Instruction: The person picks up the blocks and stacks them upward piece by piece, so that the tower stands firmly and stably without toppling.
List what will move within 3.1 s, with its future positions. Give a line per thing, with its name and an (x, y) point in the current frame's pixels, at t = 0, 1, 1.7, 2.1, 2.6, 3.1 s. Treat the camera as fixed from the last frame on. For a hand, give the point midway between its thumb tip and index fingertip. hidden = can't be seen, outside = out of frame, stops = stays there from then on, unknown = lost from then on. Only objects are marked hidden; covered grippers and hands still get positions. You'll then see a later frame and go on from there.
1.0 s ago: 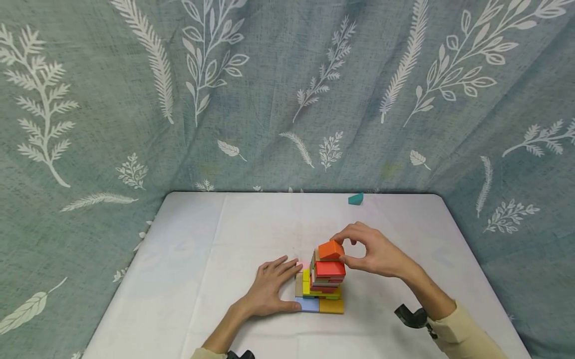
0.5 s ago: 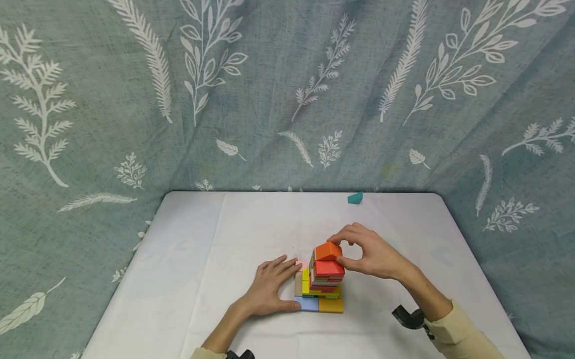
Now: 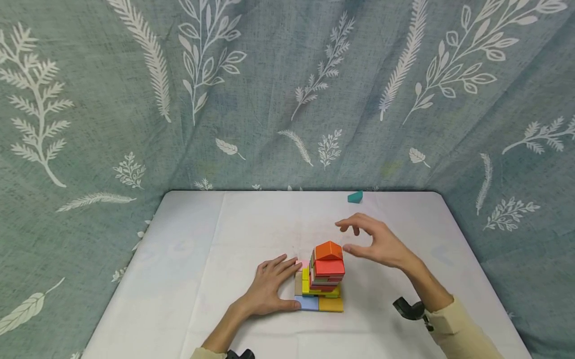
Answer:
teal triangular block: (356, 197) (354, 199) (353, 201) (339, 242) (328, 266) (330, 264)
right hand: (330, 236) (347, 197) (340, 198) (327, 245) (312, 269) (311, 262)

